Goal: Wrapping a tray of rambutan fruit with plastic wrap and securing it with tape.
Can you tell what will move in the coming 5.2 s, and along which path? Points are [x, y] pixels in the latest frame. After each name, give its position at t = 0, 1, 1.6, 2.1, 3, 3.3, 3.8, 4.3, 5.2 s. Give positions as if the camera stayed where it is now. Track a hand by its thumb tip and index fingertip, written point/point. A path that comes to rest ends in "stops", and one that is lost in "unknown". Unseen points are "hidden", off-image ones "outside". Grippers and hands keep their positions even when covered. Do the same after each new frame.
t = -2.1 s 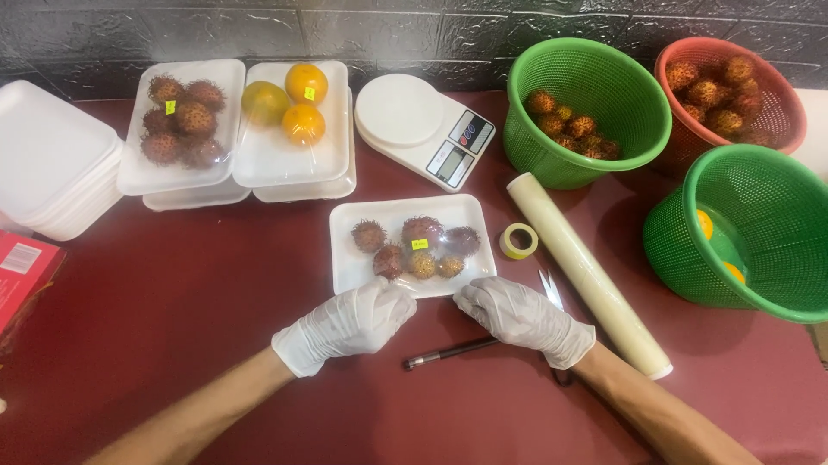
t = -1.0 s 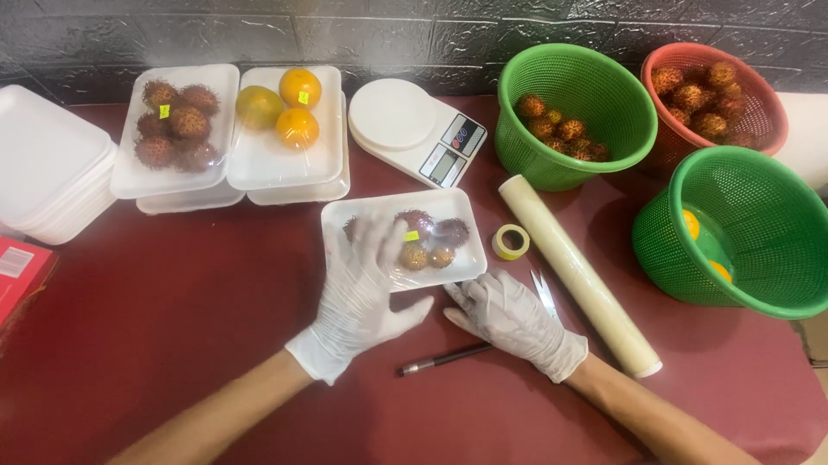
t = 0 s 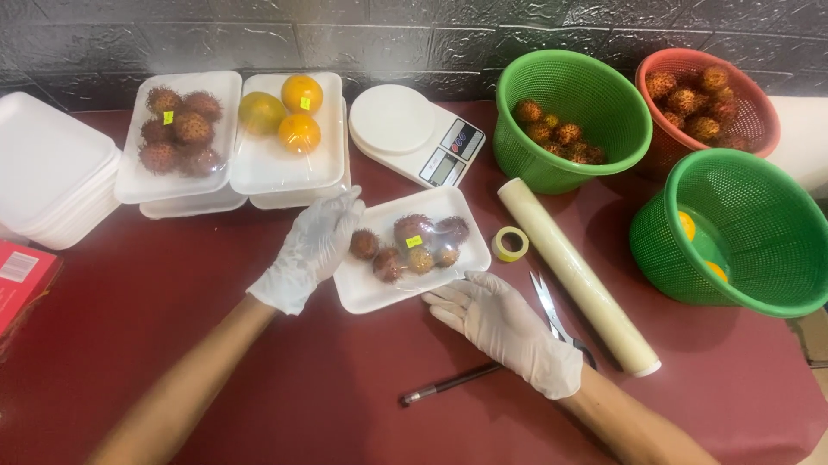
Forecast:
wrapped white tray of rambutans: [410, 249] [399, 259] [402, 260] [417, 261] [452, 244] [453, 245] [455, 250] [449, 251] [468, 251]
left hand: [364, 202]/[363, 192] [342, 259]/[344, 255] [361, 247]/[363, 247] [372, 260]/[379, 258] [406, 295]/[406, 283] [417, 308]/[414, 290] [413, 302]/[416, 286] [416, 301]/[417, 303] [409, 294]/[410, 286]
right hand: [464, 277]/[440, 278] [474, 253]/[458, 248] [460, 253]/[451, 243] [466, 242]/[452, 243] [500, 233]/[481, 235] [498, 233]/[478, 235] [496, 237]/[463, 239] [489, 235]/[465, 240] [496, 252]/[478, 261]

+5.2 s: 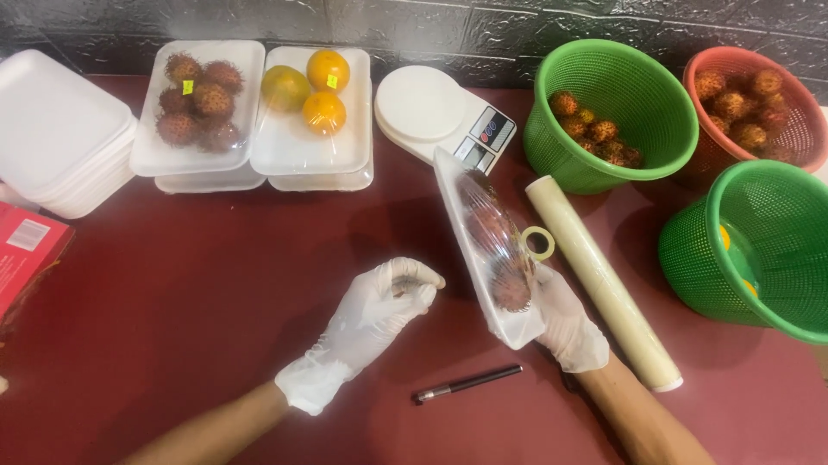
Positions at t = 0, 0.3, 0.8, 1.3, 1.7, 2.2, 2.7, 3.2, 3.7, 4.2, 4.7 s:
wrapped white tray of rambutans: [489, 248] [484, 253] [469, 256] [471, 248] [472, 249] [474, 249] [464, 254] [411, 265] [174, 111] [200, 80] [194, 81]
left hand: [435, 291]/[436, 283] [433, 286]/[439, 272] [440, 269]/[445, 283] [420, 257]/[438, 256] [421, 262]/[436, 250] [409, 273]/[438, 264] [399, 264]/[441, 270] [343, 264]/[370, 257] [85, 129]/[98, 117] [129, 90]/[144, 95] [144, 80]/[82, 51]
right hand: [519, 250]/[499, 258] [515, 254]/[492, 265] [520, 238]/[496, 240] [533, 244]/[507, 243] [534, 246]/[508, 245] [543, 254]/[507, 243] [527, 254]/[486, 252] [510, 235]/[471, 217] [430, 262]/[404, 240] [477, 252]/[444, 238] [488, 257]/[451, 243]

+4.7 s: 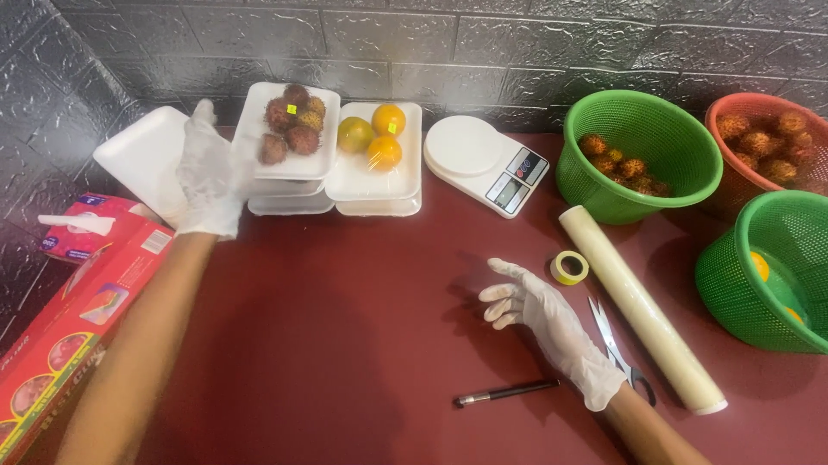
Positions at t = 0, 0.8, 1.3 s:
left hand: [255, 130]/[216, 110] [332, 183]/[253, 108] [345, 189]/[263, 125]

